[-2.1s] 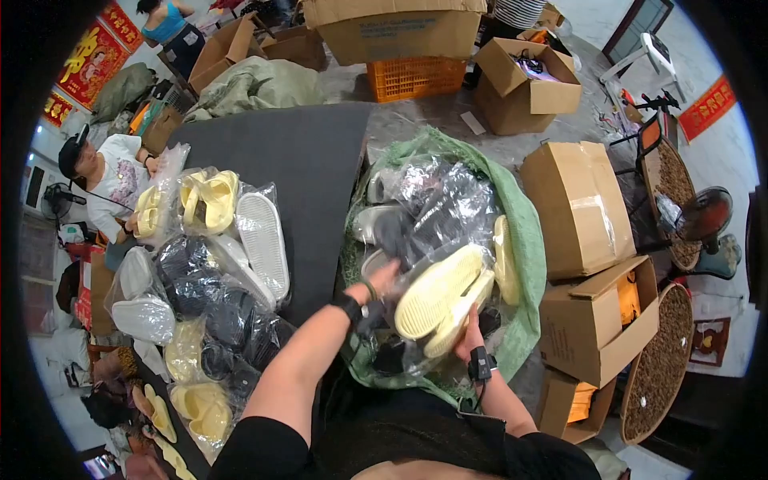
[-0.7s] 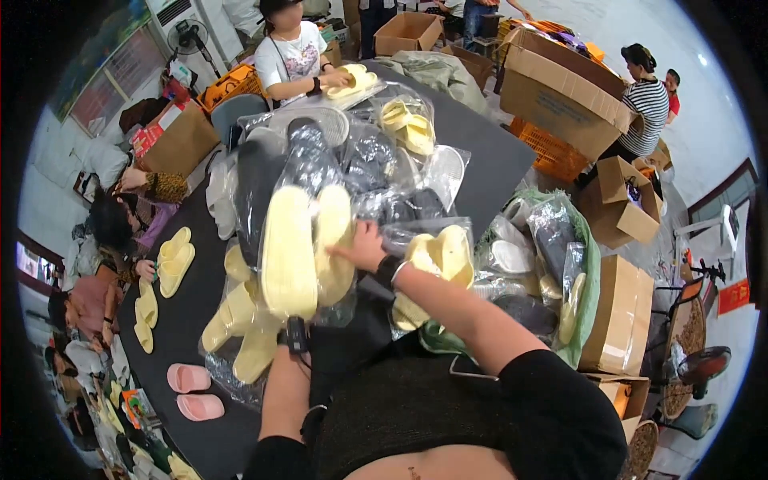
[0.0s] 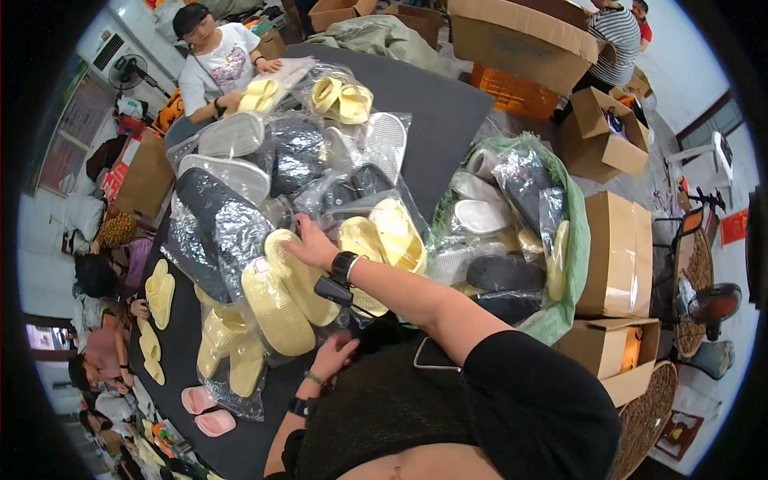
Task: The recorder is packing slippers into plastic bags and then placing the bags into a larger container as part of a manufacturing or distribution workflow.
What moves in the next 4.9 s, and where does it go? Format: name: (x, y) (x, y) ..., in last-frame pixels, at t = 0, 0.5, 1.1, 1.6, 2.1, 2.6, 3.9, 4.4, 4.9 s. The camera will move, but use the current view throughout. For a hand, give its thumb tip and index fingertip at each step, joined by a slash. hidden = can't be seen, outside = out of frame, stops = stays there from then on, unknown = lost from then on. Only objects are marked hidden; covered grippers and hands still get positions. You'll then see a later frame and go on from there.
bagged pair of yellow slippers: (382, 250) (353, 189) (322, 165) stops
left hand: (360, 343)/(350, 334) (369, 282)/(358, 263) (353, 284)/(348, 272) (287, 369)/(281, 360) (265, 407)/(257, 398) (279, 407)/(263, 399) (287, 401)/(269, 390) (294, 408)/(279, 400) (355, 394)/(358, 394)
right hand: (283, 244)/(296, 215) (272, 269)/(251, 232) (328, 206)/(316, 177) (337, 198)/(322, 167) (388, 249)/(387, 218) (404, 301)/(411, 276) (325, 245)/(320, 224) unknown

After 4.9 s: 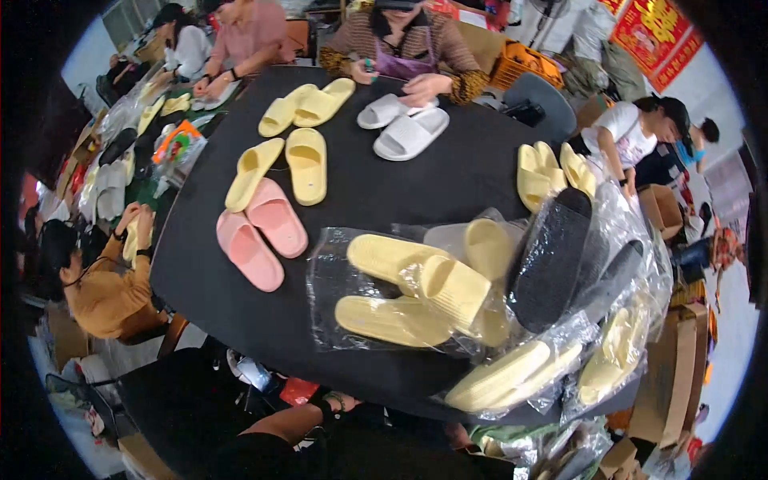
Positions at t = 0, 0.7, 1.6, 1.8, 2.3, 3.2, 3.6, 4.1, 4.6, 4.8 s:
left hand: (363, 402)/(358, 399) (400, 365)/(399, 358) (393, 342)/(398, 338) (393, 340)/(398, 337) (346, 412)/(344, 415) (361, 421)/(355, 419) (360, 425)/(355, 422) (360, 423)/(355, 420) (357, 424)/(352, 422) (351, 430)/(345, 425)
right hand: (442, 430)/(442, 420) (446, 429)/(446, 427) (436, 437)/(436, 438) (426, 453)/(425, 456) (444, 440)/(444, 436) (446, 427)/(454, 420) (446, 431)/(455, 426) (448, 419)/(451, 419) (453, 400)/(455, 401) (450, 398)/(452, 399)

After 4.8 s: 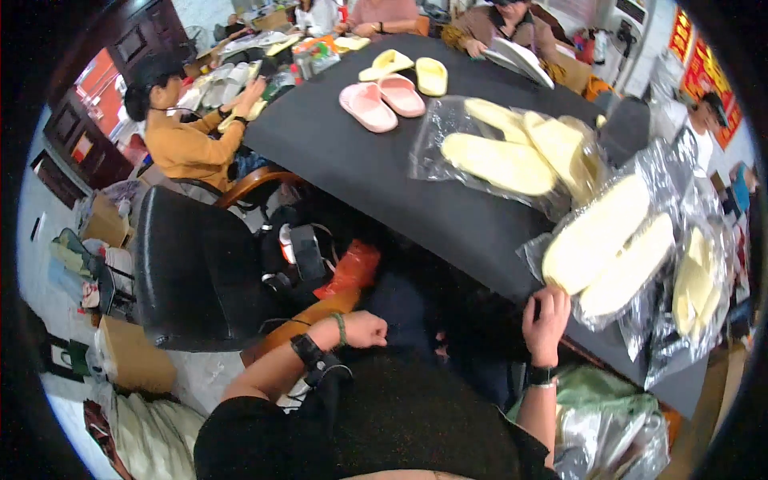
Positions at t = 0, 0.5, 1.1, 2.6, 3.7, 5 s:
pair of yellow slippers: (502, 149) (502, 149) (502, 149) (489, 146) (447, 165) (462, 192)
clear plastic bag: (488, 146) (488, 146) (490, 150) (490, 154) (446, 166) (461, 193)
left hand: (384, 344)/(378, 339) (427, 213)/(423, 206) (432, 148)/(428, 140) (424, 102)/(427, 110) (379, 45)/(399, 57) (417, 112)/(416, 126)
right hand: (534, 299)/(538, 296) (530, 299)/(536, 296) (529, 300)/(537, 290) (573, 219)/(576, 216) (566, 143)/(550, 153) (545, 164)/(548, 170)

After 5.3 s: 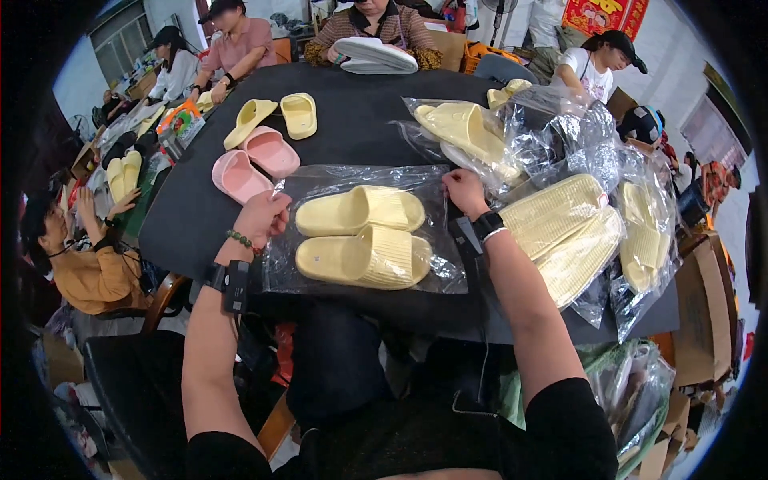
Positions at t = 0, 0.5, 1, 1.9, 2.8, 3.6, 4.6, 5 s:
pair of yellow slippers: (562, 236) (562, 236) (562, 236) (562, 236) (562, 236) (562, 236) (397, 101) (362, 230)
clear plastic bag: (564, 234) (564, 234) (564, 234) (564, 234) (564, 234) (564, 234) (381, 103) (357, 235)
pair of yellow slippers: (362, 236) (363, 238) (370, 237) (352, 209) (213, 165) stops
clear plastic bag: (362, 229) (357, 235) (364, 240) (346, 298) stops
left hand: (286, 197)/(287, 205) (295, 255)/(301, 257) (368, 235)/(379, 211) (350, 195)/(347, 193) (242, 150)/(230, 150) (409, 286)/(413, 257) (402, 290)/(408, 261) (357, 321)/(356, 305)
right hand: (443, 175)/(443, 181) (440, 281)/(436, 201) (440, 292)/(436, 213) (421, 294)/(439, 221) (416, 304)/(441, 244) (587, 271)/(604, 279) (424, 263)/(431, 251) (377, 291)/(376, 280)

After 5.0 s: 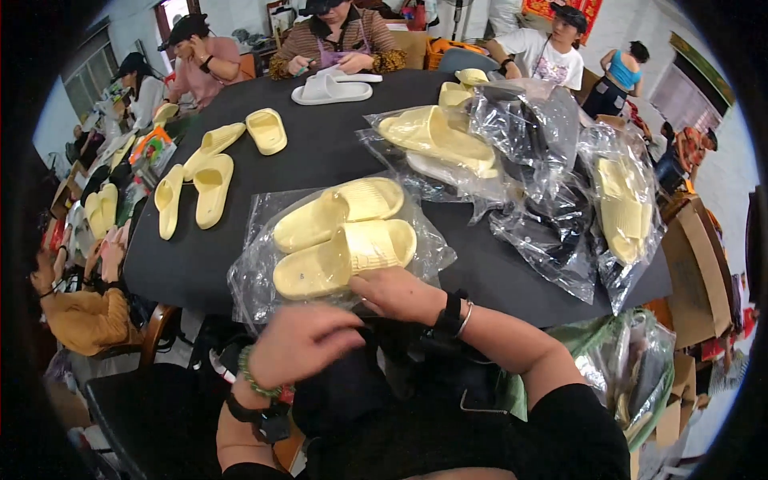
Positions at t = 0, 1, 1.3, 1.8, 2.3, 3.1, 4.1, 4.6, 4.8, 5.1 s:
pair of yellow slippers: (343, 238) (335, 235) (336, 234) (336, 240) (336, 240) (321, 238) (221, 262) (277, 220) (336, 265) (285, 247)
clear plastic bag: (340, 244) (332, 241) (331, 240) (322, 246) (322, 251) (341, 245) (343, 257) (344, 264) (331, 255) (331, 255)
left hand: (351, 331)/(348, 314) (245, 192)/(238, 166) (234, 194)/(223, 165) (214, 205)/(215, 200) (264, 251)/(274, 219) (319, 239)/(323, 229) (212, 264)/(216, 249) (268, 209)/(262, 205) (336, 250)/(328, 252) (274, 240)/(271, 242)
right hand: (366, 297)/(365, 286) (419, 269)/(436, 231) (421, 271)/(429, 238) (417, 260)/(426, 220) (424, 290)/(414, 211) unknown

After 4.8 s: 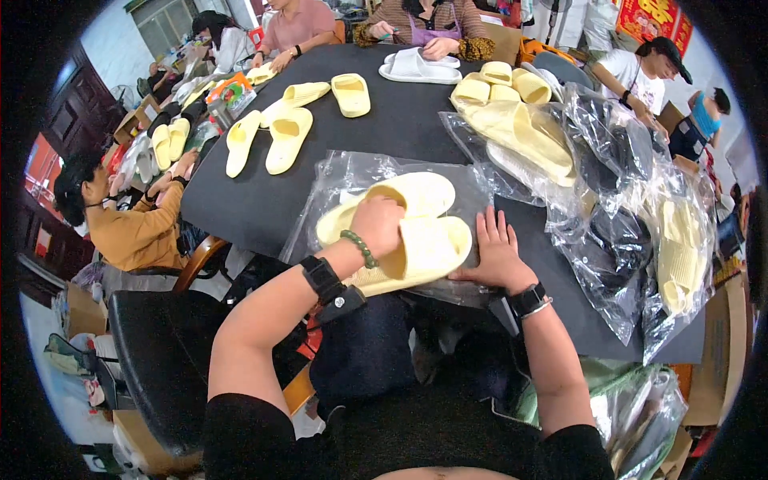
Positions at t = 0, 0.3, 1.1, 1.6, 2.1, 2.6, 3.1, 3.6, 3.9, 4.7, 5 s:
pair of yellow slippers: (398, 232) (353, 203) (368, 222) (266, 157) (249, 117) stops
clear plastic bag: (390, 228) (390, 228) (390, 228) (390, 228) (390, 228) (382, 200) (377, 209) (391, 212) (387, 217) (406, 217) (406, 217)
left hand: (401, 221)/(392, 221) (342, 198)/(338, 199) (365, 222)/(361, 221) (275, 156)/(273, 152) (346, 153)/(323, 160) (302, 139)/(321, 145) (319, 172)/(320, 169) (334, 217)/(325, 183) (309, 208)/(308, 194) (355, 276)/(360, 221) (351, 277)/(358, 219)

